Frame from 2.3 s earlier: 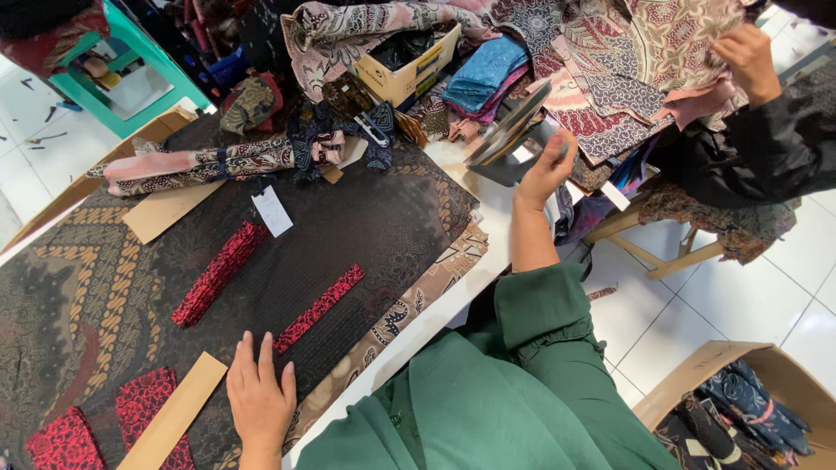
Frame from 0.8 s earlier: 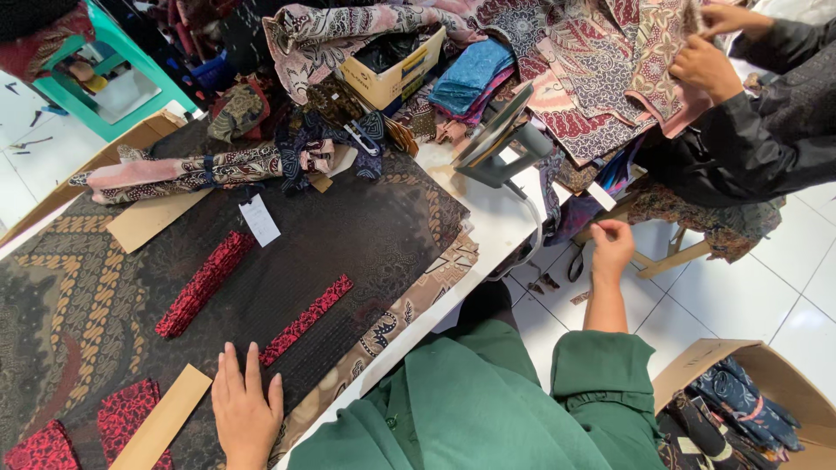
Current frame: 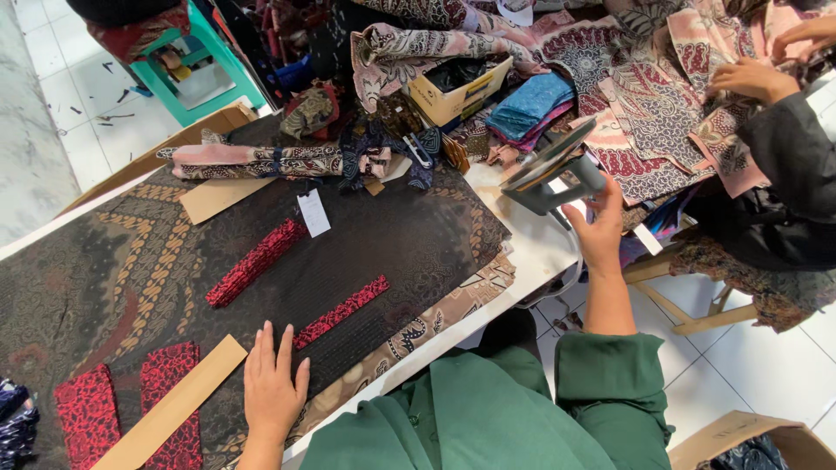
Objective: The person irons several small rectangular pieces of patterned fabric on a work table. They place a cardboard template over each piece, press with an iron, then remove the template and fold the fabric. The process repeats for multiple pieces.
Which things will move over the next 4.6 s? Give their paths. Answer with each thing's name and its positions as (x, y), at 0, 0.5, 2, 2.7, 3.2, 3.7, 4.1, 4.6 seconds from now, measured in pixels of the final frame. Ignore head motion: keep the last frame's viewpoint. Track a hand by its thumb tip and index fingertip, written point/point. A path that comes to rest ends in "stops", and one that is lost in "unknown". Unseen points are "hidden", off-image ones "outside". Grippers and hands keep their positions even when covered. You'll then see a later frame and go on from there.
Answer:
grey clothes iron: (555, 172) (638, 232) (536, 178) (536, 178) (536, 178) (536, 178) (538, 180) (589, 237)
pale fabric bundle tied with dark strip: hidden hidden (616, 202) (611, 166) (607, 169) (614, 183) hidden hidden
right hand: (566, 209)/(597, 180) (664, 241)/(682, 237) (627, 207)/(630, 202) (663, 162)/(664, 161) (661, 157)/(664, 156) (647, 174)/(648, 174) (550, 198)/(571, 175) (575, 206)/(609, 202)

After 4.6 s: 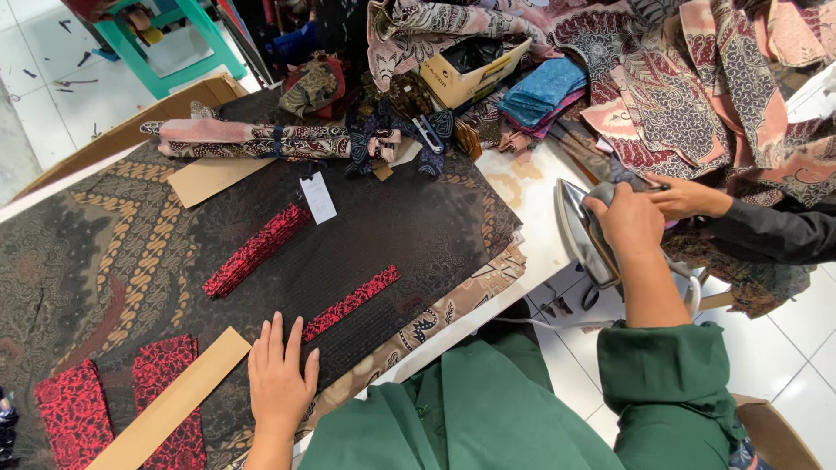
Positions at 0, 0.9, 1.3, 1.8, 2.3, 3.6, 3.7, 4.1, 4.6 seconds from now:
grey clothes iron: (594, 232) (619, 267) (595, 214) (605, 221) (589, 229) (536, 173) stops
left hand: (314, 350)/(297, 320) (314, 350)/(298, 320) (314, 352)/(298, 322) (317, 352)/(300, 323) (316, 353)/(299, 323) (307, 355)/(291, 324) (306, 354)/(290, 323) (306, 355)/(292, 324) (332, 359)/(314, 328)
right hand: (585, 201)/(618, 198) (619, 232)/(653, 235) (588, 180)/(622, 179) (602, 187)/(635, 185) (583, 193)/(603, 182) (590, 196)/(560, 178) (594, 188)/(569, 178) (573, 169)/(587, 160) (480, 254)/(473, 241)

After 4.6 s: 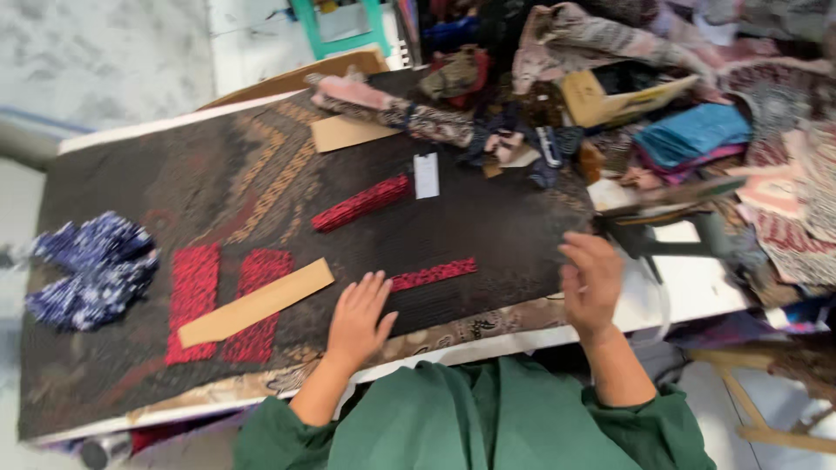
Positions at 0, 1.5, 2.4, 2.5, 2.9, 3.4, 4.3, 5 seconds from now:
long tapered cardboard template: (257, 303) (257, 303) (257, 303) (251, 305) (311, 308) (389, 273) (394, 267) (445, 289)
narrow folded red patterned strip: (432, 274) (346, 203) (360, 194) stops
red patterned fabric piece: (257, 304) (257, 304) (257, 304) (257, 304) (257, 304) (257, 304) (241, 293) (429, 262)
left hand: (392, 314)/(387, 280) (312, 207)/(292, 188) (289, 280)/(275, 258) (292, 295)/(271, 270) (332, 298)/(331, 289) (310, 292)/(297, 293) (205, 315)/(200, 310) (415, 262)/(420, 243)
right hand: (569, 266)/(566, 251) (363, 183)/(361, 163) (414, 259)/(410, 223) (422, 284)/(417, 250) (413, 319)/(413, 283) (441, 279)/(445, 274) (443, 280)/(443, 276) (507, 273)/(503, 263)

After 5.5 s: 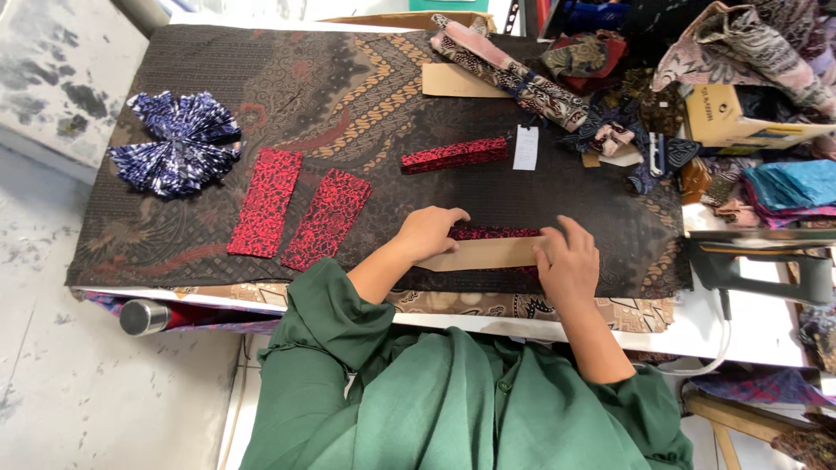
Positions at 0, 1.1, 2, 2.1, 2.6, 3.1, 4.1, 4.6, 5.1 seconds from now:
grey clothes iron: (763, 264) (763, 264) (763, 264) (763, 264) (763, 264) (763, 264) (765, 266) (571, 215) (553, 218)
long tapered cardboard template: (486, 253) (487, 246) (479, 230) stops
left hand: (457, 247)/(465, 218) (449, 223)/(444, 220) (438, 259)/(438, 230) (437, 258)/(437, 230) (461, 231)/(461, 220) (510, 236)/(511, 232) (508, 253)/(513, 226) (506, 254)/(509, 232) (446, 229)/(455, 216)
right hand: (540, 251)/(547, 232) (540, 233)/(541, 220) (525, 261)/(533, 235) (525, 262)/(533, 237) (524, 263)/(533, 238) (527, 262)/(536, 237) (805, 272)/(819, 278) (513, 194)/(543, 187) (505, 211)/(532, 203)

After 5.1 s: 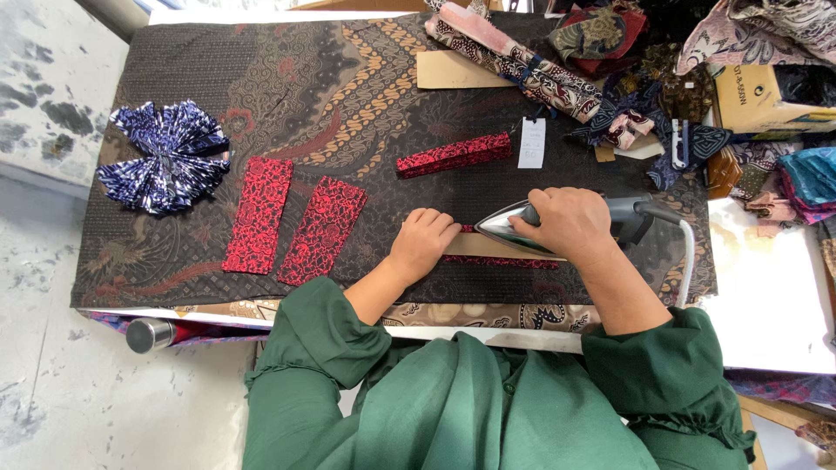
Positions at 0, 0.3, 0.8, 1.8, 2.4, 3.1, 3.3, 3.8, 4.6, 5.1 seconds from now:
grey clothes iron: (564, 222) (543, 215) (513, 210) (513, 218) (515, 213) (652, 276) (626, 282) (581, 277) (514, 280) (506, 287)
left hand: (449, 239)/(458, 225) (445, 252)/(453, 231) (487, 303)/(491, 283) (523, 314)/(535, 278) (524, 310)/(536, 272) (523, 310)/(535, 270) (520, 296)/(529, 257) (469, 253)/(458, 249) (451, 243)/(438, 242) outside
right hand: (512, 219)/(541, 211) (487, 210)/(517, 201) (459, 220)/(479, 194) (558, 262)/(560, 261) (464, 227)/(489, 202) (604, 262)/(646, 263) (572, 274)/(608, 270) (527, 273)/(555, 260) (472, 274)/(497, 257) (457, 260)/(485, 246)

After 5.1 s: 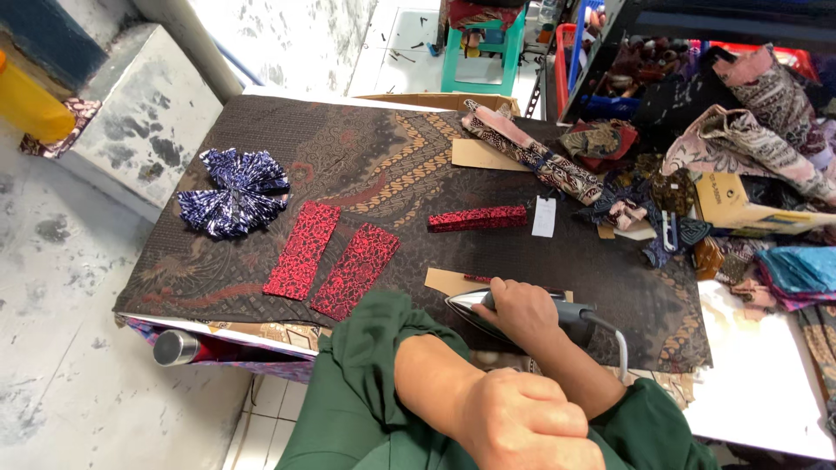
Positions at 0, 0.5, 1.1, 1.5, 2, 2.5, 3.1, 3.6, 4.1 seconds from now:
grey clothes iron: (520, 316) (524, 311) (653, 339) (832, 334) (738, 324) stops
long tapered cardboard template: (481, 287) (481, 287) (481, 287) (481, 287) (498, 297) (463, 293) (329, 255) stops
left hand: (573, 464)/(586, 455) (586, 456)/(548, 452) (479, 327)/(484, 308) (472, 325)/(479, 306) (443, 287)/(439, 261) (413, 268)/(411, 264) (269, 260)/(253, 247) (477, 311)/(480, 295) (495, 282)/(493, 270)
right hand: (474, 306)/(500, 297) (473, 298)/(499, 290) (581, 329)/(615, 325) outside (662, 333)/(686, 312) (537, 320)/(538, 293) (536, 318)/(542, 302) (554, 312)/(555, 309) (551, 296)/(551, 291)

